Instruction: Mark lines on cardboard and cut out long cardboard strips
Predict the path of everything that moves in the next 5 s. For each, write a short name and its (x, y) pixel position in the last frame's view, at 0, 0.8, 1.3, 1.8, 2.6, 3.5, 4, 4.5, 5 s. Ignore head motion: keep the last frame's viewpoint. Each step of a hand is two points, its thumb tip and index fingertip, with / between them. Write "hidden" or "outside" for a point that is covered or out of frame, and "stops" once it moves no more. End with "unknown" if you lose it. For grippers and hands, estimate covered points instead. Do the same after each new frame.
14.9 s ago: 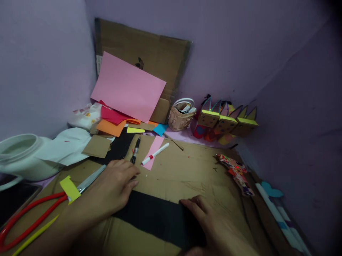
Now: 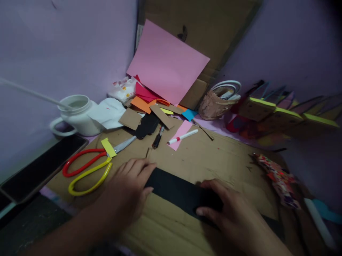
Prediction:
black paper strip: (200, 201) (199, 177) (196, 176) (198, 179) (197, 179) (198, 181) (205, 183) stops
left hand: (147, 182)/(158, 170) (142, 157)/(157, 158) (151, 154)/(154, 150) (152, 156)/(154, 150) (152, 155)/(154, 152) (157, 160)/(157, 161) (162, 164)/(156, 160) stops
right hand: (202, 204)/(198, 190) (209, 191)/(193, 180) (199, 182)/(197, 172) (199, 181)/(198, 169) (197, 182)/(194, 170) (184, 185)/(175, 179) (163, 172)/(175, 177) (163, 177)/(168, 173) (172, 181)/(168, 181)

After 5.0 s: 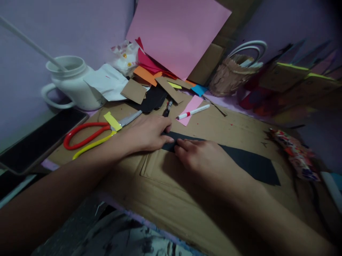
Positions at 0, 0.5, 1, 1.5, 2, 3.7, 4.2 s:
black paper strip: (219, 155) (220, 155) (217, 157) (217, 156) (215, 155) (211, 149) (207, 151)
right hand: (182, 155)/(177, 155) (182, 154)/(177, 154) (182, 150)/(179, 151) (179, 149)/(178, 149) (183, 169)/(175, 149) (199, 168)/(197, 138) (206, 168)/(210, 143)

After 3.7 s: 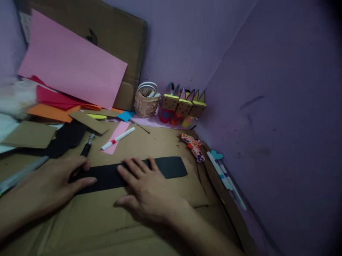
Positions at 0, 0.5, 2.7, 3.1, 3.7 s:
black paper strip: (131, 174) (135, 174) (138, 175) (144, 175) (135, 174)
right hand: (114, 202)/(120, 168) (130, 195)/(139, 164) unknown

